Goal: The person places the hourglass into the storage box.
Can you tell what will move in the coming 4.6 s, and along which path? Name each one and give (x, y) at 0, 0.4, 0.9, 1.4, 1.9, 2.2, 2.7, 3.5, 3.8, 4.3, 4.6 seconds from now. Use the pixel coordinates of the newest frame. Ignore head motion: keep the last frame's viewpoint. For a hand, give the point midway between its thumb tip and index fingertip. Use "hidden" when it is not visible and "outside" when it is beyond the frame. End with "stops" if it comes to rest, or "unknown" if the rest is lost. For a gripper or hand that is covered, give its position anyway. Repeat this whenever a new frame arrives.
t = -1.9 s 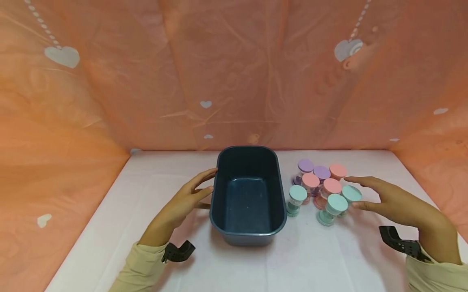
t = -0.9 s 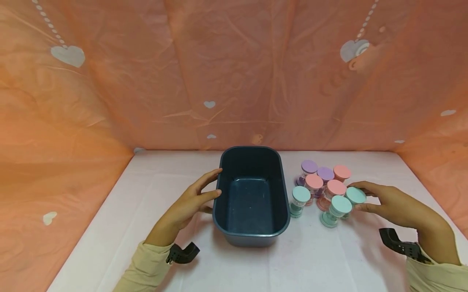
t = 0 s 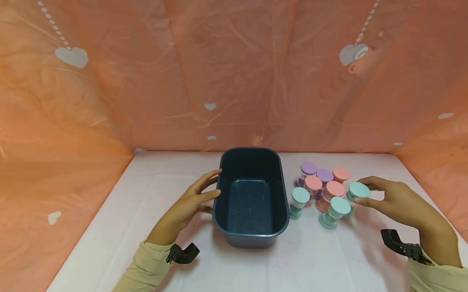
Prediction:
mint green hourglass: (353, 200) (354, 197) (358, 191) (359, 190) (360, 189) (361, 187) (361, 186) (352, 185) (343, 186) (317, 185) (304, 176)
right hand: (352, 194) (354, 192) (359, 185) (360, 183) (360, 183) (363, 182) (363, 181) (353, 181) (344, 179) (316, 178) (304, 168)

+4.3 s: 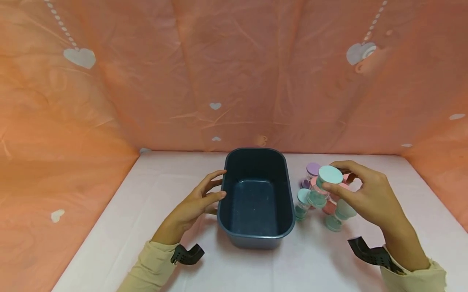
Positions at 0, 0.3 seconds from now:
mint green hourglass: (323, 187) (310, 177)
right hand: (322, 179) (309, 168)

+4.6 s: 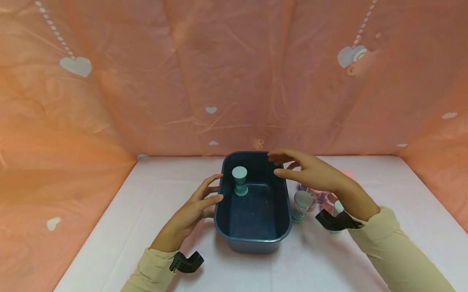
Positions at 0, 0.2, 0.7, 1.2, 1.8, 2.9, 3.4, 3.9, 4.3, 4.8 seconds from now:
pink hourglass: hidden hidden (341, 180) (341, 180) (341, 180) (355, 177) (359, 173) (361, 173) (365, 173) (364, 176)
right hand: (269, 164) (295, 164) (338, 177) (342, 178) (339, 177) (354, 170) (358, 166) (361, 166) stops

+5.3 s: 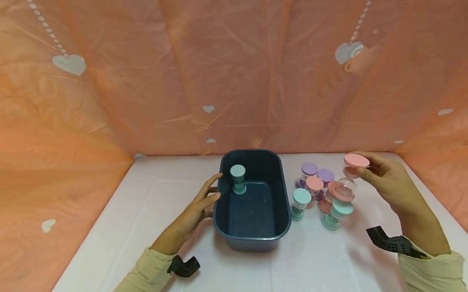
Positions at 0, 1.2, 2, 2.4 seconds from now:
pink hourglass: (350, 177) (317, 171) (282, 163) (268, 165)
right hand: (349, 164) (315, 156) (279, 149) (264, 153)

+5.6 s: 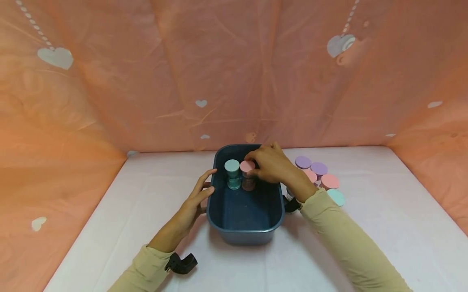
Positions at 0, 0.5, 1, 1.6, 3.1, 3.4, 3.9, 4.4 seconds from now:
pink hourglass: (309, 178) (309, 178) (309, 178) (309, 178) (310, 182) (308, 173) (305, 168) (307, 164)
right hand: (243, 168) (245, 167) (280, 162) (308, 175) (307, 174) (305, 164) (302, 159) (307, 152)

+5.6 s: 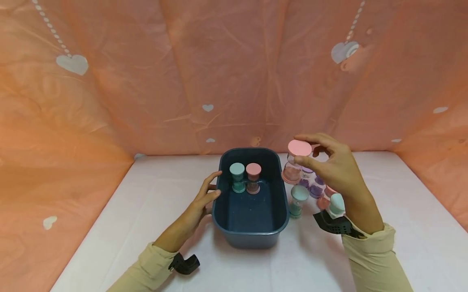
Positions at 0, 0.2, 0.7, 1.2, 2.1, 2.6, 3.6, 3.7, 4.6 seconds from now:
pink hourglass: (295, 162) (287, 163) (265, 177) (253, 187) (249, 199) (242, 192) (237, 190) stops
right hand: (293, 150) (285, 152) (259, 167) (245, 180) (241, 195) (234, 187) (230, 182) (232, 180) (323, 183)

